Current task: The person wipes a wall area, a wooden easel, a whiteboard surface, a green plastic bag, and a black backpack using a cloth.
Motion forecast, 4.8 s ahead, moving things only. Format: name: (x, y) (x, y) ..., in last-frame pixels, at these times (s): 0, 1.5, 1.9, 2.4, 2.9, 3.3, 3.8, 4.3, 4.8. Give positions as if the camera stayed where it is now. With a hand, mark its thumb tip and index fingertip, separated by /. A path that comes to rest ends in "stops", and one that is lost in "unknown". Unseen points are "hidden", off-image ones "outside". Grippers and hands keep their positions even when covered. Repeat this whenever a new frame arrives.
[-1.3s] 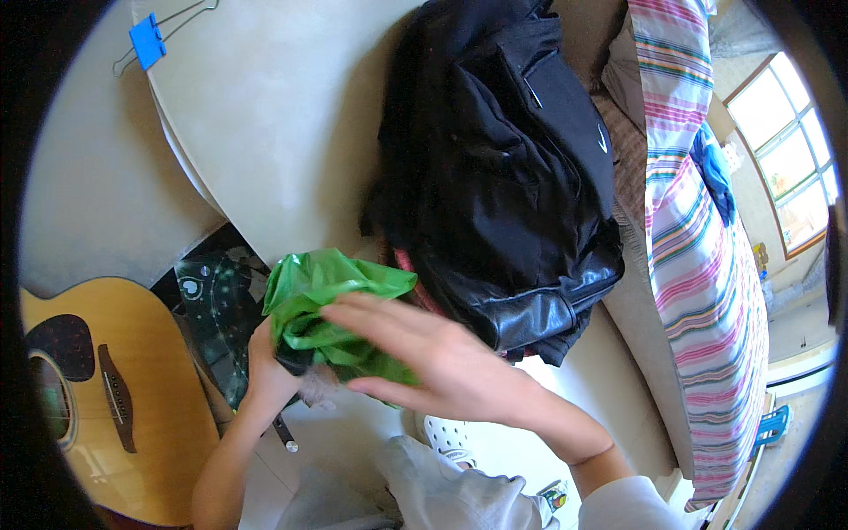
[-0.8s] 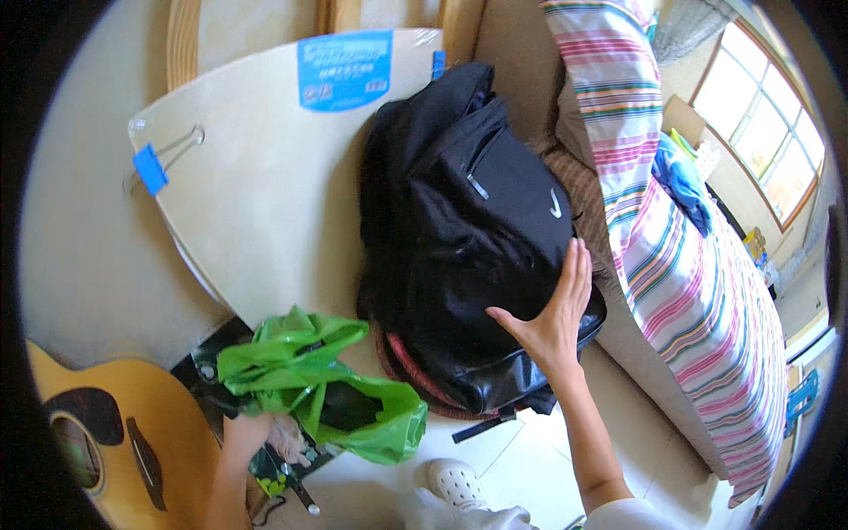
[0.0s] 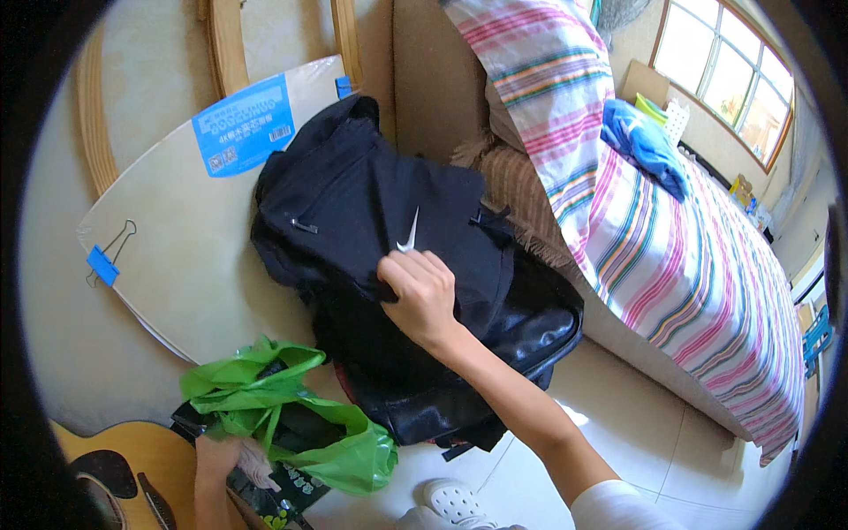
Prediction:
green plastic bag: (289, 413) hidden hidden hidden (233, 411) (219, 421) (220, 434) (234, 426) (232, 431)
small beige cloth: (254, 464) hidden hidden hidden (209, 471) (204, 483) (210, 492) (219, 484) (218, 494)
black Nike backpack: (391, 245) (401, 238) (405, 247) (395, 256) (390, 260) (372, 289) stops
right hand: (396, 289)/(397, 284) (430, 365)/(453, 345) (426, 380)/(443, 355) (367, 348)/(369, 318) (415, 313)/(420, 275) (408, 470)/(397, 459) (426, 424)/(423, 419) (413, 445)/(408, 444) (403, 480)/(388, 473)

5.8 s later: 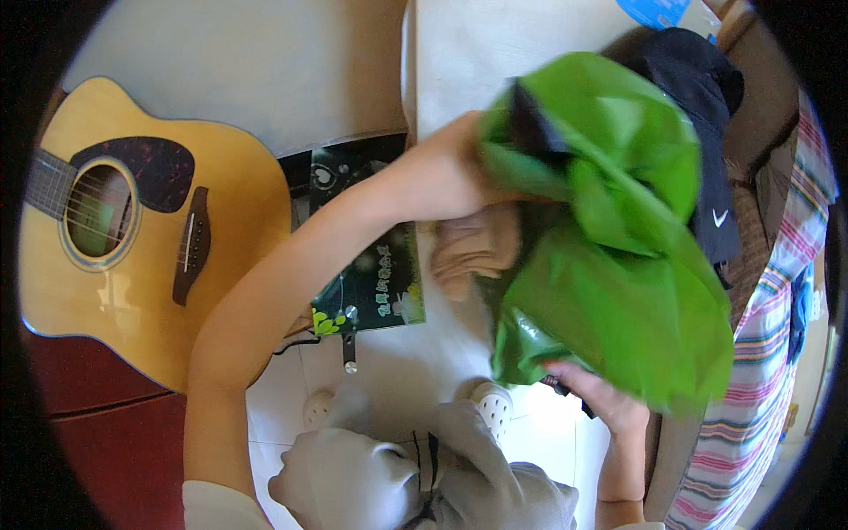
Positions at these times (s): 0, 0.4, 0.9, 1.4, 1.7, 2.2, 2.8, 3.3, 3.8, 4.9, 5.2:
green plastic bag: (603, 232) (595, 222) (471, 241) (489, 232) (508, 254) (525, 248) (373, 287) (402, 294) (419, 304) (422, 325) (429, 333)
small beige cloth: (474, 246) (487, 234) (310, 342) (308, 306) (326, 151) (336, 174) (343, 236) (345, 288) (336, 219) (379, 251) (378, 295)
left hand: (558, 201)/(572, 139) (573, 184)/(580, 151) (316, 285)/(297, 263) (310, 250)/(300, 247) (340, 166)/(325, 147) (334, 190)/(342, 169) (351, 259)/(348, 232) (346, 321)/(352, 292) (322, 237)/(338, 219) (370, 267)/(390, 247) (372, 320)/(383, 300)
right hand: (558, 366)/(598, 316) (578, 298)/(599, 269) (496, 310)/(507, 273) (506, 285)/(509, 267) (515, 292)/(521, 273) (519, 319)/(527, 296) (439, 332)/(417, 309) (425, 331)/(406, 310) (423, 337)/(420, 329) (406, 356)/(409, 355) (410, 365)/(414, 363)

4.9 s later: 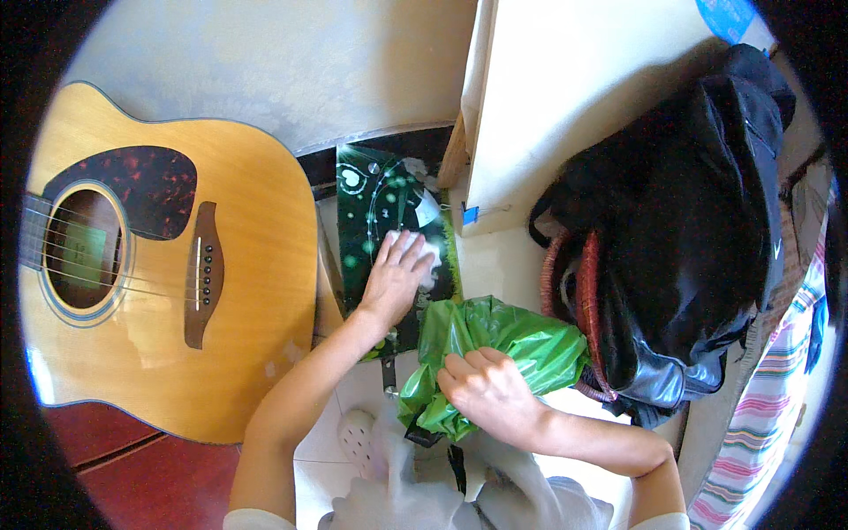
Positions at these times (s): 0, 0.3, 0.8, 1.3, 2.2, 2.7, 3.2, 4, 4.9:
green plastic bag: (484, 355) (491, 364) (494, 371) (484, 355) (485, 358) (480, 379) (445, 185) (422, 213) (411, 195)
small beige cloth: (424, 262) (424, 311) (404, 348) (377, 148) (439, 245) (421, 306) (359, 305) (353, 319) (375, 327)
left hand: (414, 280)/(436, 258) (418, 338)/(428, 316) (411, 375)/(417, 357) (380, 171)/(398, 149) (438, 266)/(453, 249) (436, 345)/(452, 323) (359, 322)/(371, 302) (366, 286)/(368, 286) (375, 293)/(375, 296)
right hand: (466, 390)/(469, 388) (470, 398)/(474, 396) (479, 404)/(482, 402) (480, 382)/(483, 383) (483, 382)/(485, 381) (513, 392)/(511, 383) (531, 192)/(521, 173) (451, 236)/(468, 197) (466, 236)/(496, 171)

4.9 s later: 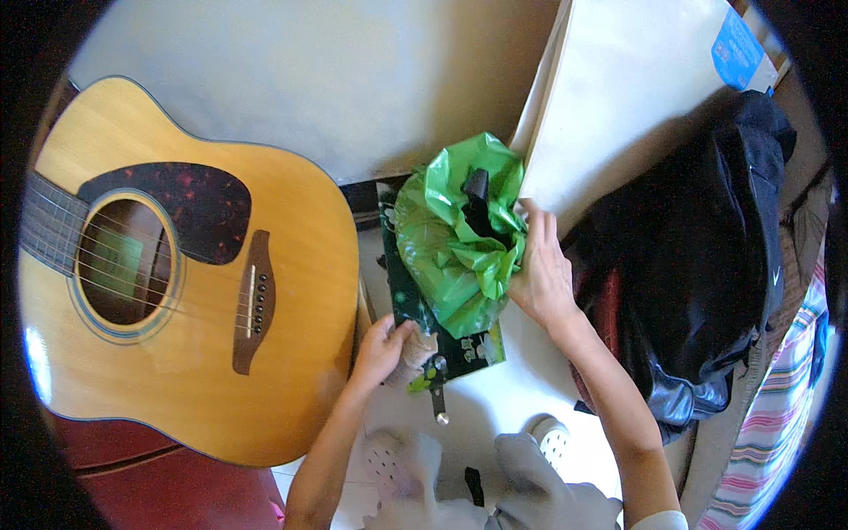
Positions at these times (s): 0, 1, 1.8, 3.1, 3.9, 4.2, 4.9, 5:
green plastic bag: (461, 236) (451, 238) (420, 252) (439, 265) (415, 272) (410, 279) (421, 265) (427, 269)
small beige cloth: (412, 355) (482, 248) (323, 178) (538, 247) (503, 139) (491, 216) (520, 156) (517, 119)
left hand: (414, 323)/(413, 326) (495, 196)/(523, 205) (319, 145)/(333, 145) (522, 243)/(546, 237) (458, 214)/(432, 179) (444, 254)/(435, 214) (481, 237)/(484, 183) (460, 230)/(457, 167)
right hand: (506, 274)/(535, 214) (492, 329)/(469, 308) (433, 367)/(425, 311) (581, 247)/(556, 221) (530, 201)/(513, 170) (512, 256)/(500, 230) (549, 220)/(534, 187) (554, 197)/(539, 157)

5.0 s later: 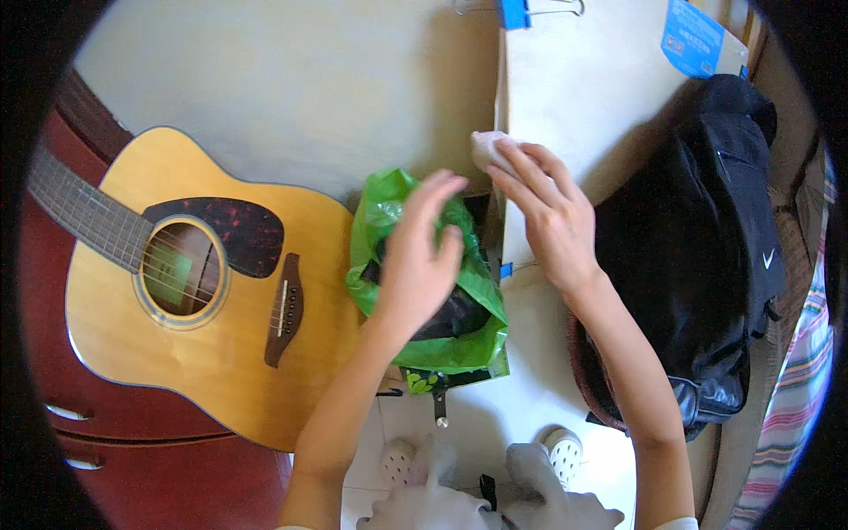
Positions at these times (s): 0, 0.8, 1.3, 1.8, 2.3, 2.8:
green plastic bag: (424, 276) (434, 268) (458, 261) (468, 264) stops
small beige cloth: (492, 150) hidden hidden (546, 264) (401, 358) (447, 418)
left hand: (450, 244)/(445, 193) (465, 344)/(421, 288) (501, 338)/(473, 285) (451, 374)/(433, 325) (403, 437)/(408, 433) (356, 453)/(357, 441)
right hand: (530, 212)/(512, 179) (498, 327)/(492, 267) (503, 326)/(504, 317) (574, 320)/(564, 275) (445, 389)/(420, 375) (448, 397)/(442, 389)

